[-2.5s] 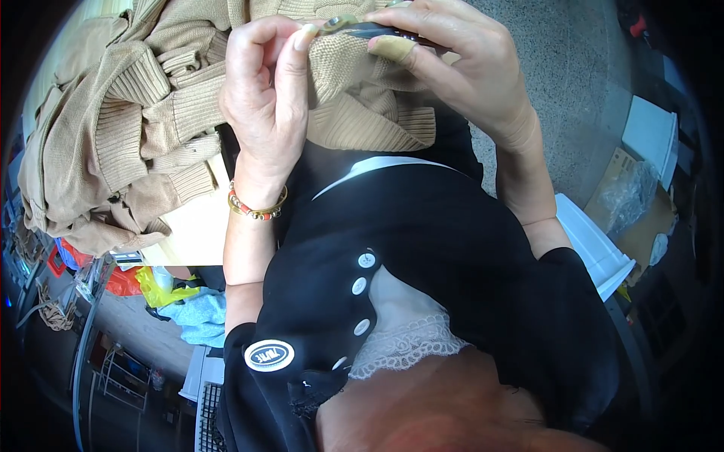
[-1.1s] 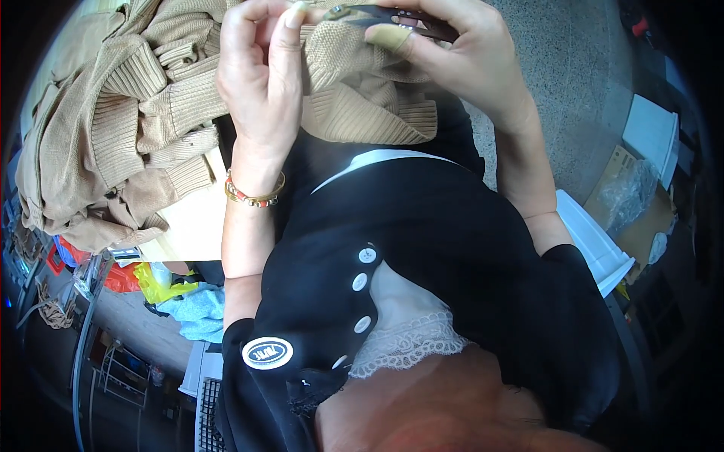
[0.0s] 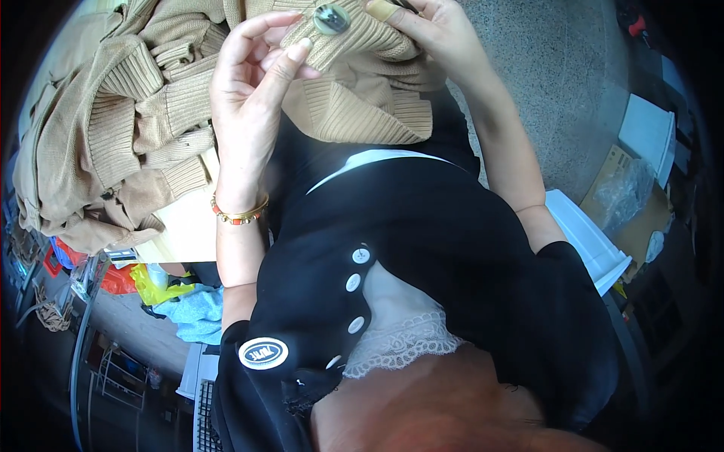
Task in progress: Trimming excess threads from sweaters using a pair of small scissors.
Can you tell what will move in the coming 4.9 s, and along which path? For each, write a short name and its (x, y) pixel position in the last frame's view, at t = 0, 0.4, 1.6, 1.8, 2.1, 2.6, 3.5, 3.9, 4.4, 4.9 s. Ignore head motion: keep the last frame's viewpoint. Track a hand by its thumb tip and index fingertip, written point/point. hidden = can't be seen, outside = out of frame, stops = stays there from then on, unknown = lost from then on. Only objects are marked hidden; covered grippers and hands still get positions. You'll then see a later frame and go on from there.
small black thread snips: (405, 6) (400, 20) (359, 24) (358, 26) (362, 24) (362, 19) (353, 24) (349, 24) (349, 29) (351, 32)
left hand: (299, 48)/(292, 15) (289, 43)/(289, 14) (323, 38)/(309, 22) (321, 39)/(309, 31) (311, 42)/(306, 38) (308, 37)/(304, 35) (299, 34)/(293, 33) stops
right hand: (375, 10)/outside (358, 26)/outside (337, 51)/(324, 41) (338, 52)/(323, 42) (345, 56)/(341, 59) (345, 49)/(336, 51) (367, 40)/(354, 2) (364, 36)/(354, 8) (364, 38)/(356, 10) (364, 42)/(352, 12)

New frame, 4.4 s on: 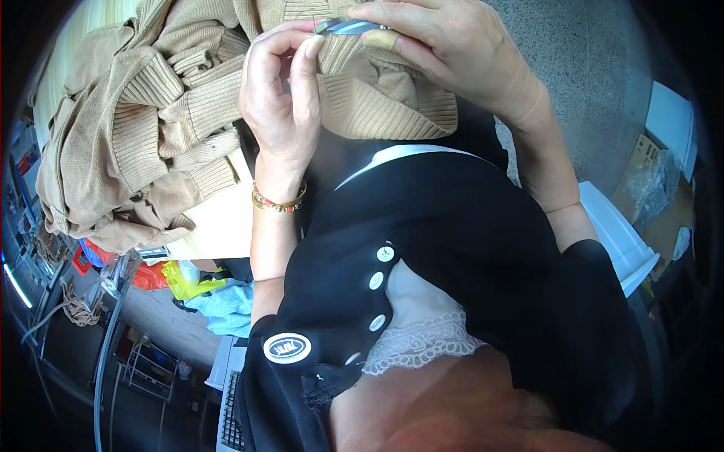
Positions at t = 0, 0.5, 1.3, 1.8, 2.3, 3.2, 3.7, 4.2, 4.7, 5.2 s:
small black thread snips: (362, 27) (364, 29) (446, 23) (504, 44) hidden (561, 42) (468, 8) (463, 13) (439, 35) (435, 40)
tan knit buttoned sweater: (369, 81) (370, 83) (366, 74) (377, 57) (382, 16) (402, 87) (391, 83) (389, 77) (385, 81) (385, 83)
left hand: (317, 39)/(308, 38) (315, 39)/(307, 38) (322, 50)/(296, 15) (380, 4)/outside (498, 7)/outside (292, 220)/(279, 174) (383, 48)/(391, 29) (358, 35)/(379, 29) (357, 24)/(370, 21) (353, 25)/(371, 24)
right hand: (379, 35)/(366, 8) (379, 38)/(364, 10) (382, 55)/outside (445, 34)/(449, 6) unknown

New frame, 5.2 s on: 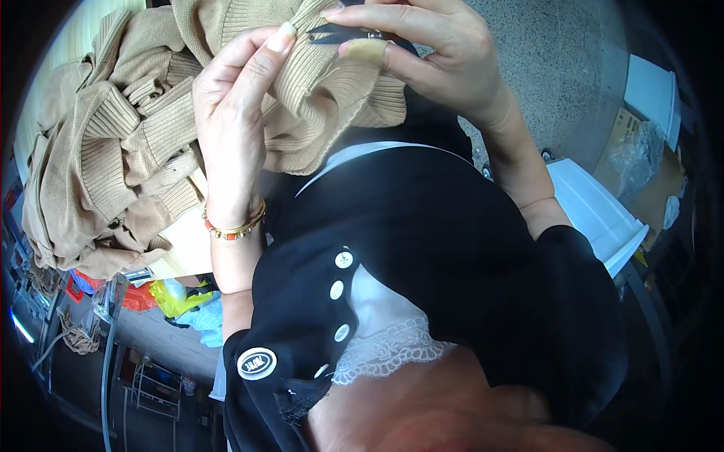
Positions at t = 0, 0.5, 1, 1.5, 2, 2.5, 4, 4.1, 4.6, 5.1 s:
small black thread snips: (360, 35) (347, 34) outside (392, 11) (338, 46) (331, 48) (343, 49) (342, 50) stops
tan knit buttoned sweater: (319, 88) (319, 90) (320, 84) (307, 92) (310, 95) (312, 100) (311, 99) (309, 99) (311, 100) (321, 87)
left hand: (277, 35)/(299, 29) (288, 33)/(306, 32) (275, 44)/(307, 53) (252, 62)/(263, 30) (257, 58)/(265, 21) (269, 58)/(275, 22) (263, 67)/(281, 48) (263, 67)/(281, 48) (268, 67)/(284, 49) (266, 72)/(287, 59)
right hand: (356, 46)/(341, 5) (352, 40)/(339, 9) (415, 4)/outside (358, 20)/outside (327, 60)/(300, 20) (335, 56)/(309, 28) (338, 65)/(311, 28) (334, 62)/(305, 23) (336, 63)/(311, 27) (382, 5)/outside

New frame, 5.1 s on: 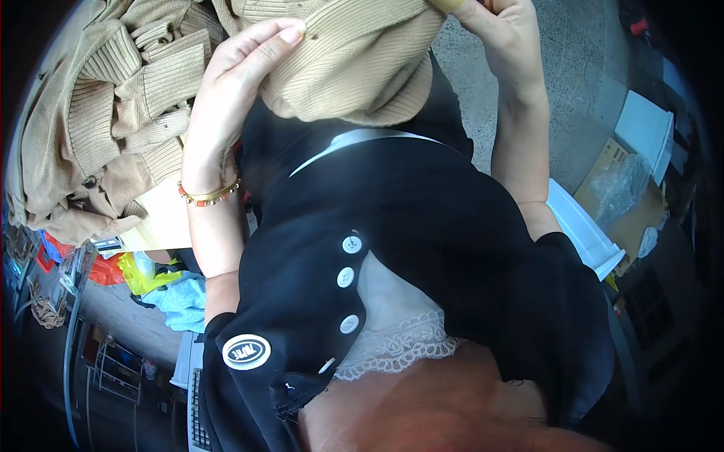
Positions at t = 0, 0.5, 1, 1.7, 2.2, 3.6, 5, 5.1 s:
small black thread snips: (378, 24) (374, 25) (363, 26) (359, 27) (443, 3) (359, 19) (393, 22) (377, 26)
left hand: (292, 33)/(312, 27) (296, 18)/(315, 4) (301, 15)/(311, 13) (298, 15)/(309, 12) (305, 20)/(325, 22) (305, 23)/(315, 12) (279, 14)/(299, 8) (283, 12)/(302, 7)
right hand: outside (369, 36)/outside (362, 33)/outside (359, 35)/outside (392, 14)/outside (367, 31)/outside (381, 36)/outside (371, 43)/outside

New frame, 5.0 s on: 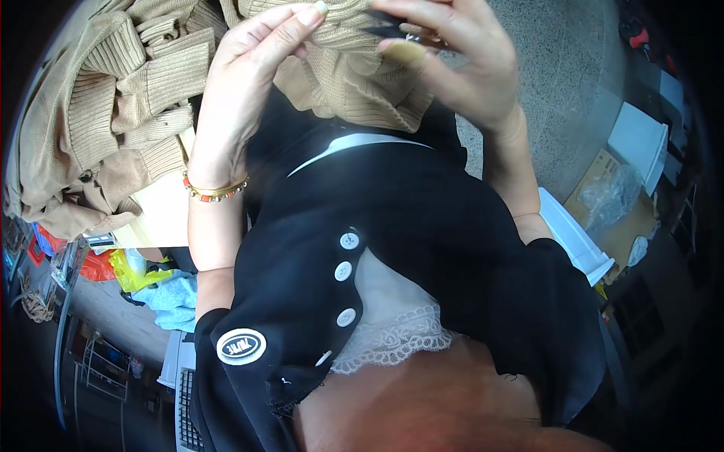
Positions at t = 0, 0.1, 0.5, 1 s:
small black thread snips: (402, 35) (386, 38) (378, 29) (386, 23)
left hand: (289, 18)/(307, 12) (293, 17)/(311, 13) (307, 14)/(326, 10) (305, 13)/(323, 2)
right hand: (389, 48)/outside (379, 55)/(374, 3) (380, 38)/outside (385, 33)/outside

